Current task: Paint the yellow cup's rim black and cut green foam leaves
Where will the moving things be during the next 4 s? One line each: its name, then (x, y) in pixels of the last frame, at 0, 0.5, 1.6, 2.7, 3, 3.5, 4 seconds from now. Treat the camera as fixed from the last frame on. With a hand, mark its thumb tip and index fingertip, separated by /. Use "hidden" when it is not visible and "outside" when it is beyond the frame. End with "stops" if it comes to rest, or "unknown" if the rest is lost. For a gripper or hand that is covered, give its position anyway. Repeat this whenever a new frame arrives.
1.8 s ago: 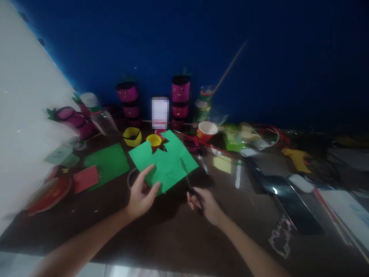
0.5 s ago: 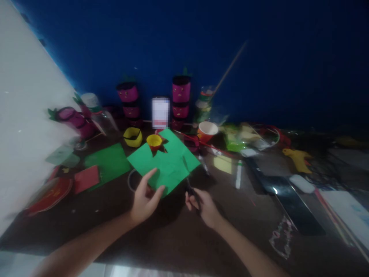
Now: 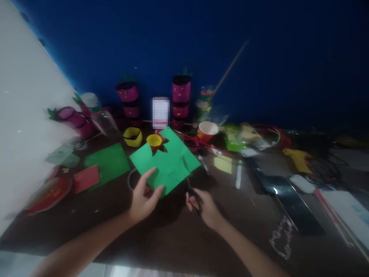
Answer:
green foam sheet with jagged cutout: (167, 164) (168, 164) (168, 163) (170, 173) stops
left hand: (161, 184)/(153, 170) (159, 184)/(153, 168) (157, 178)/(152, 165) (158, 183)/(158, 168) (157, 182)/(158, 168) stops
right hand: (190, 197)/(190, 205) (192, 196)/(193, 203) (190, 196)/(194, 205) (206, 198)/(204, 209) stops

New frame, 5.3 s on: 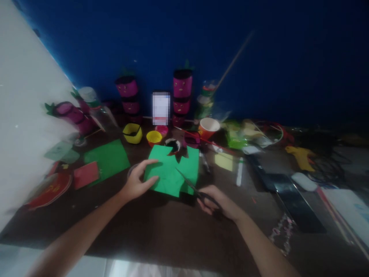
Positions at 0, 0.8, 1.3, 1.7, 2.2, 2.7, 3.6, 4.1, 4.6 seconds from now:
black-handled scissors: (194, 189) (193, 193) (193, 194) (193, 195) (193, 196) (193, 197) (192, 199) (191, 200) (189, 200)
left hand: (157, 176)/(156, 162) (154, 170)/(152, 162) (154, 171)/(153, 162) (154, 171)/(154, 162) (154, 170)/(153, 162) (154, 170)/(153, 162) (153, 168)/(153, 159) stops
right hand: (206, 199)/(205, 209) (202, 204)/(205, 212) (203, 204)/(204, 211) (201, 204)/(205, 213) (198, 205)/(204, 213) (198, 207)/(203, 212) (196, 209)/(205, 215) stops

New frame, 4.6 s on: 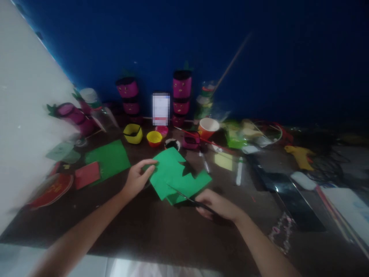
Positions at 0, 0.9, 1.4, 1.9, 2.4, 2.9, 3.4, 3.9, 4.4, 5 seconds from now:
green foam sheet with jagged cutout: (174, 176) (169, 138) (173, 145) (175, 147) (176, 151) (177, 156) (178, 158) (177, 161) (176, 157) (180, 159)
black-handled scissors: (190, 199) (196, 176) (194, 177) (194, 178) (193, 180) (193, 182) (193, 186) stops
left hand: (154, 166)/(155, 162) (170, 143)/(142, 114) (176, 150)/(156, 113) (179, 153)/(164, 117) (176, 154)/(168, 120) (174, 155)/(169, 122) (174, 155)/(174, 128) (174, 156)/(178, 134) (173, 156)/(178, 138) (173, 155)/(174, 146)
right hand: (195, 209)/(207, 214) (191, 183)/(200, 190) (210, 191)/(203, 200) (207, 190)/(200, 197) (206, 194)/(203, 201) (207, 196)/(204, 203) (202, 198)/(203, 204) (201, 199)/(204, 205) (202, 198)/(202, 203) (199, 199)/(201, 203)

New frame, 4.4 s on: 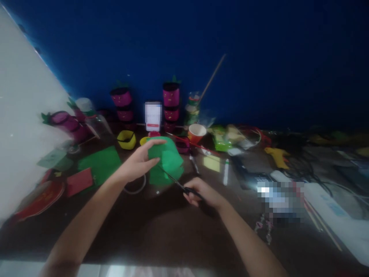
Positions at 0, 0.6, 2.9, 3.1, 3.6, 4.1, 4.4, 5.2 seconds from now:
green foam sheet with jagged cutout: (165, 159) (169, 162) (178, 167) (178, 167) (179, 171) (176, 162) (170, 155) (172, 164)
left hand: (163, 159)/(167, 142) (163, 158)/(164, 149) (169, 178)/(176, 153) (169, 178)/(177, 153) (170, 179)/(177, 156) (165, 171)/(170, 147) (163, 166)/(166, 142) (167, 175)/(173, 150)
right hand: (188, 195)/(190, 202) (187, 197)/(190, 202) (197, 196)/(190, 202) (197, 195)/(190, 203) (196, 195)/(189, 205) (189, 192)/(184, 199) (193, 188)/(181, 195) (195, 188)/(183, 198)

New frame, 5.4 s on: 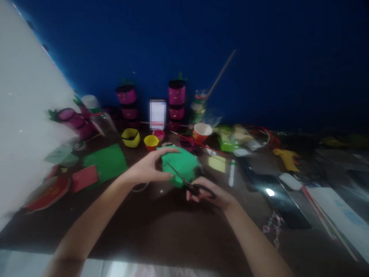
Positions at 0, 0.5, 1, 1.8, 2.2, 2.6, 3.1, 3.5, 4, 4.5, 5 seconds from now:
green foam sheet with jagged cutout: (179, 164) (179, 165) (179, 161) (173, 147) (178, 150) (177, 151) (174, 146) (176, 150) (177, 151) (169, 153) (169, 153)
black-handled scissors: (186, 183) (187, 184) (188, 182) (189, 174) (190, 176) (192, 176) (191, 172) (193, 173) (195, 173) (191, 173) (191, 173)
left hand: (173, 175)/(181, 151) (174, 177)/(181, 152) (177, 175)/(179, 147) (185, 170)/(165, 144) (187, 171)/(171, 146) (186, 173)/(172, 145) (171, 158)/(168, 146) (171, 159)/(170, 148) (156, 150)/(169, 153) (172, 162)/(172, 148) (172, 161)/(171, 145)
right hand: (199, 190)/(188, 199) (199, 191)/(189, 201) (201, 188)/(188, 197) (200, 188)/(186, 184) (202, 187)/(190, 185) (204, 188)/(190, 186) (201, 180)/(188, 184) (202, 180)/(189, 184) (205, 182)/(193, 185) (203, 184)/(191, 189) (204, 186)/(191, 191)

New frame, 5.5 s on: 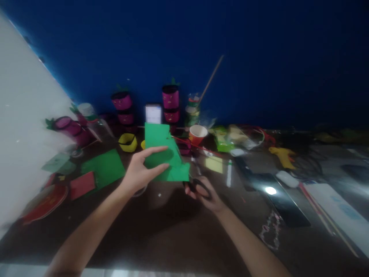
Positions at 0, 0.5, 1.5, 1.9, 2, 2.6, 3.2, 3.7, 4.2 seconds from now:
green foam sheet with jagged cutout: (164, 155) (164, 154) (166, 156) (165, 156) (164, 156) (163, 156) (160, 157) (159, 163) (168, 146)
left hand: (168, 164)/(166, 148) (169, 163)/(166, 148) (168, 164)/(165, 147) (168, 164)/(165, 147) (167, 164)/(165, 147) (165, 164)/(164, 147) (163, 166)/(163, 149) (158, 172)/(163, 156) (152, 148)/(148, 145)
right hand: (199, 184)/(187, 193) (196, 182)/(187, 191) (195, 183)/(187, 192) (194, 183)/(187, 193) (194, 184)/(187, 194) (192, 184)/(187, 195) (190, 186)/(188, 195) (190, 189)/(195, 200) (190, 177)/(191, 187)

